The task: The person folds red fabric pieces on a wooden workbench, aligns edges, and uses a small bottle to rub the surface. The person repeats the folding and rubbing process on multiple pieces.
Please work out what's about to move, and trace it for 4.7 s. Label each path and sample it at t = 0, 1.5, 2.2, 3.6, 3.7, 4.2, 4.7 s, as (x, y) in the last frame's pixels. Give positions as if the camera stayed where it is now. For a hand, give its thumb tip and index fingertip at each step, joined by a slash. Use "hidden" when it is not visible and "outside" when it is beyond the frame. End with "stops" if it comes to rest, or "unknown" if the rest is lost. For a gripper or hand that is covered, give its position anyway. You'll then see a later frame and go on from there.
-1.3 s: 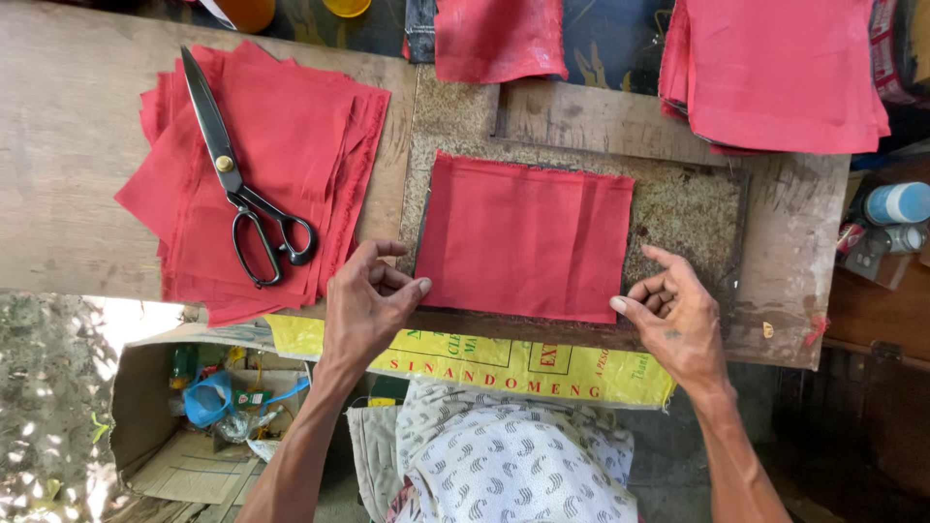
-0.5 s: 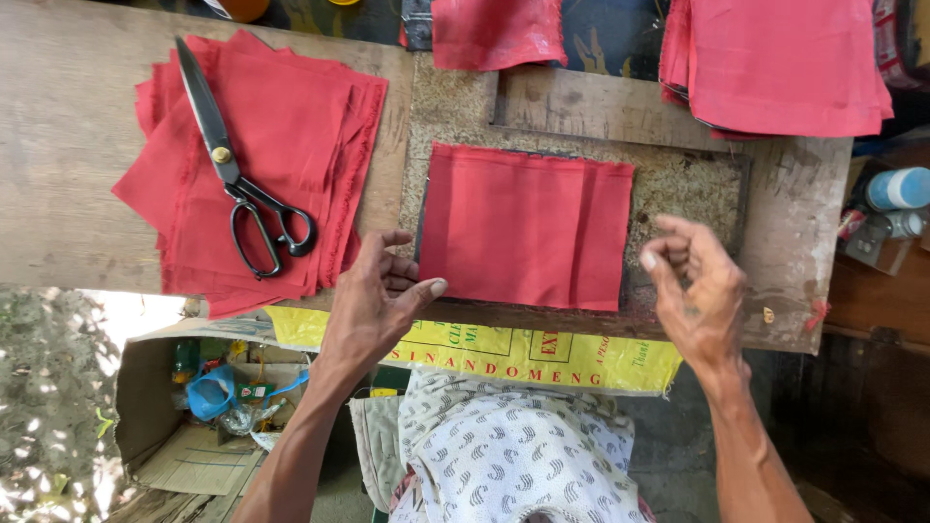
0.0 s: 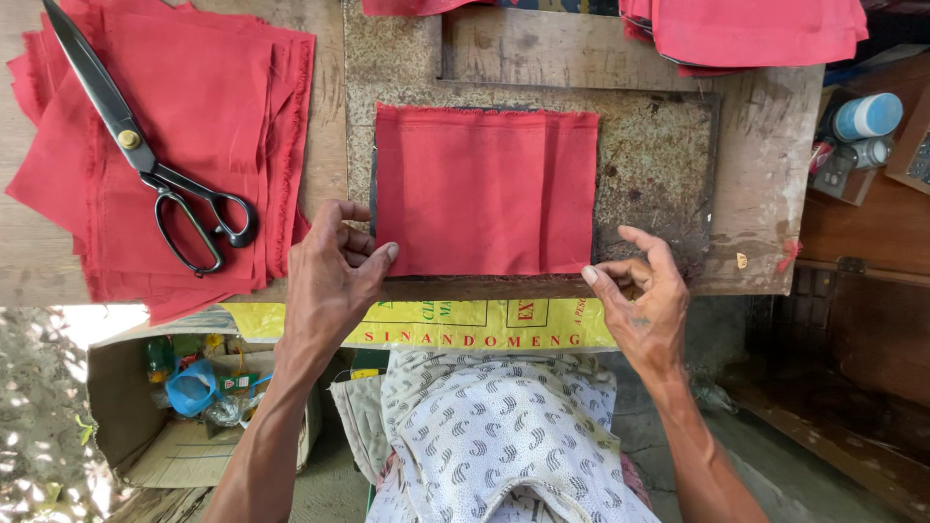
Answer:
left hand: (392, 247)/(365, 218) (391, 125)/(365, 107) (402, 133)/(385, 103) (380, 130)/(351, 109) stops
right hand: (589, 270)/(621, 230) (577, 134)/(581, 95) (579, 135)/(599, 101) (575, 127)/(600, 83) stops

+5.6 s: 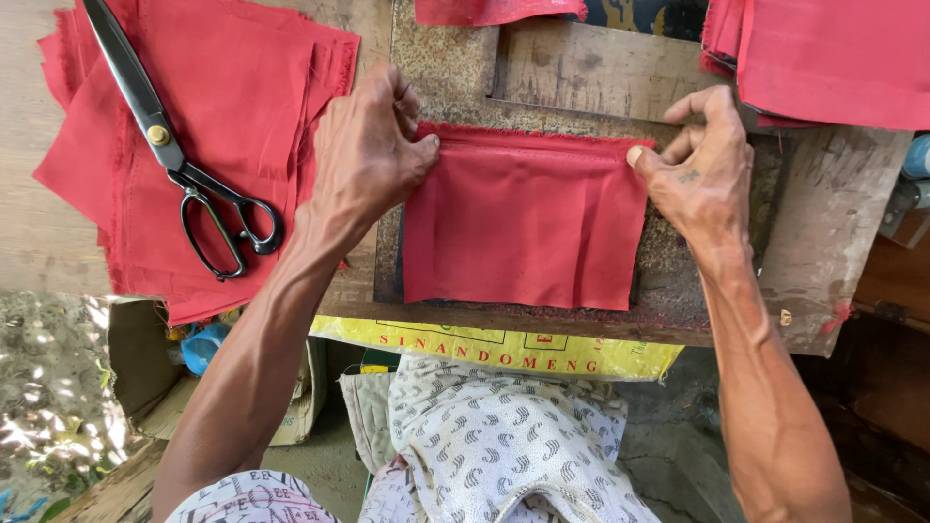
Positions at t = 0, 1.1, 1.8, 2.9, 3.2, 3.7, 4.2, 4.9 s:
left hand: (427, 138)/(400, 108) (521, 213)/(525, 161) (514, 216)/(533, 156) (507, 218)/(485, 149) (497, 215)/(455, 142) (504, 346)/(511, 325) (532, 339)/(532, 297) (525, 350)/(532, 321)
right hand: (642, 153)/(677, 120) (573, 195)/(563, 175) (571, 208)/(544, 157) (593, 209)/(581, 145) (642, 210)/(653, 148) (540, 323)/(554, 271) (565, 272)/(562, 252) (539, 310)/(542, 284)

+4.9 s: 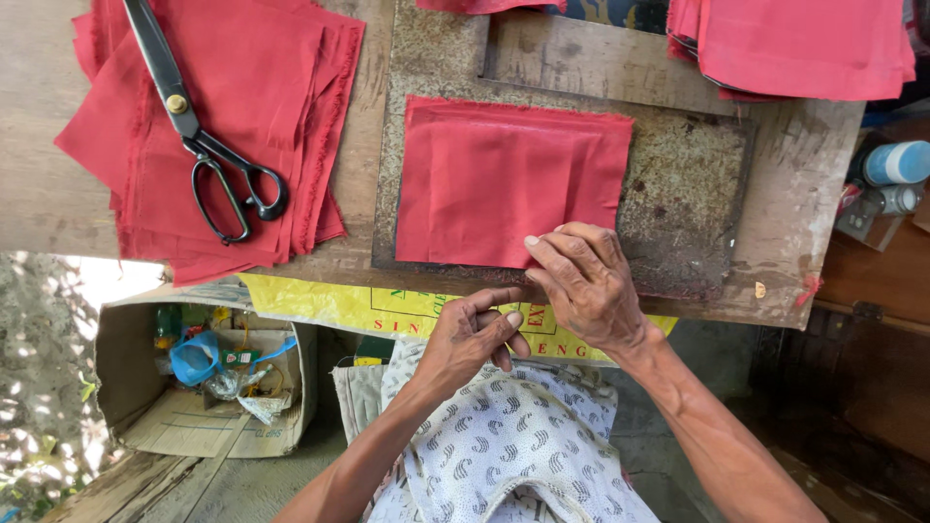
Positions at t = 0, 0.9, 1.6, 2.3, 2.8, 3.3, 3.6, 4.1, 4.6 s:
left hand: (518, 316)/(525, 295) (541, 300)/(517, 257) (513, 262)/(517, 291) stops
right hand: (530, 271)/(531, 239) (552, 256)/(534, 236) (650, 243)/(663, 211) (639, 212)/(672, 165) (618, 280)/(625, 251) (619, 279)/(652, 247) (619, 280)/(641, 249) (603, 196)/(602, 177) (513, 139)/(499, 128)

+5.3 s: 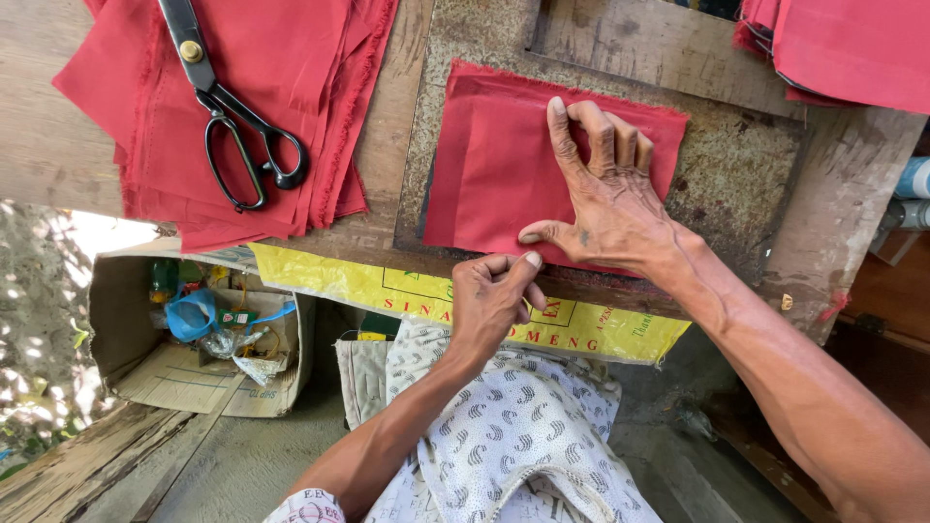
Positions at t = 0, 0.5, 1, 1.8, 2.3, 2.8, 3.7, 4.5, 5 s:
red rectangular fabric piece: (549, 169) (556, 170) (568, 167) (567, 172) (562, 171) stops
left hand: (535, 255)/(540, 284) (457, 230)/(428, 217) (455, 228)/(438, 236) (470, 229)/(459, 257) (446, 234)/(438, 255) (448, 234)/(433, 260) (450, 242)/(438, 273) (443, 234)/(440, 259) (442, 237)/(444, 257)
right hand: (521, 243)/(555, 106) (515, 262)/(556, 111) (520, 172)/(523, 109) (523, 174)/(519, 119) (489, 204)/(518, 119) (478, 232)/(504, 132) (474, 205)/(480, 135) (455, 206)/(459, 105) (452, 194)/(456, 111)

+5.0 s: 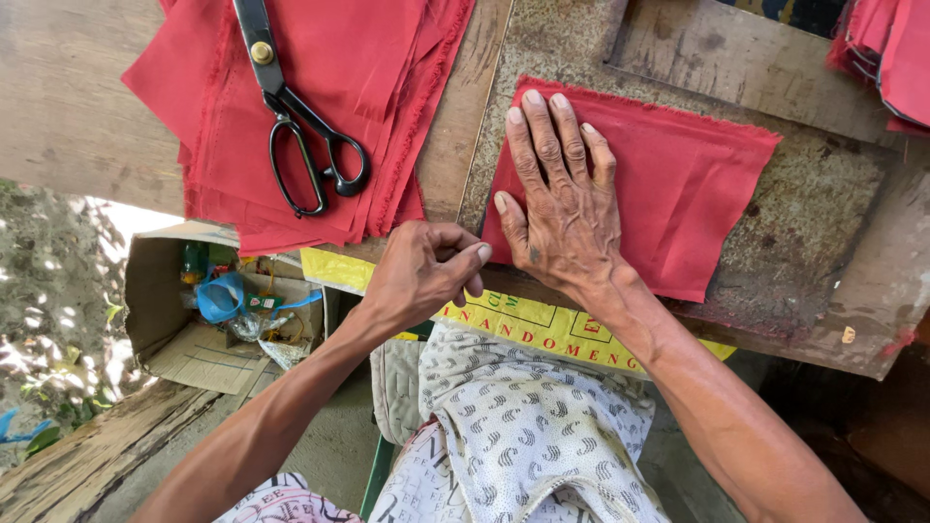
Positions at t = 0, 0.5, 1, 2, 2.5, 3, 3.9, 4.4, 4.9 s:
red rectangular fabric piece: (622, 189) (620, 190) (619, 190) (617, 192) (618, 189) (620, 195) (616, 197) (556, 168) (559, 162)
left hand: (489, 245)/(487, 263) (477, 239)/(469, 270) (481, 248)/(470, 258) (477, 255)/(464, 259) (467, 229)/(447, 215) (481, 234)/(494, 161) (589, 204)/(640, 127) (594, 182)/(626, 111) (586, 180)/(620, 111)
right hand: (502, 199)/(519, 113) (498, 198)/(517, 116) (496, 198)/(517, 114) (481, 241)/(515, 120) (472, 252)/(511, 120) (499, 307)/(479, 267) (492, 322)/(470, 280) (693, 300)/(699, 288) (647, 283)/(663, 261)

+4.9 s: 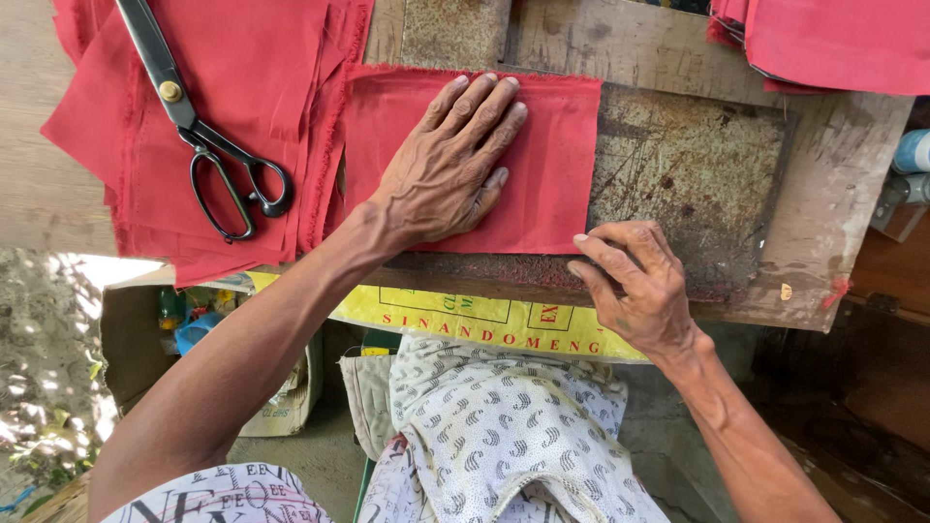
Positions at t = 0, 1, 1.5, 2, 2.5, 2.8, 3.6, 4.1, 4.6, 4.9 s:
red rectangular fabric piece: (469, 161) (482, 159) (496, 165) (492, 169) (492, 170) (487, 166) (483, 170) stops
left hand: (500, 174)/(518, 104) (513, 171)/(529, 109) (499, 175)/(535, 118) (537, 242)/(554, 142) (528, 263)/(567, 168) (560, 235)/(567, 169) (566, 243)/(580, 159) (563, 267)/(585, 157) (575, 248)/(590, 153) (572, 252)/(602, 140)
right hand: (575, 265)/(581, 241) (587, 234)/(600, 215) (592, 247)/(649, 170) (585, 253)/(637, 179) (585, 251)/(640, 181) (586, 253)/(636, 186) (589, 255)/(638, 187) stops

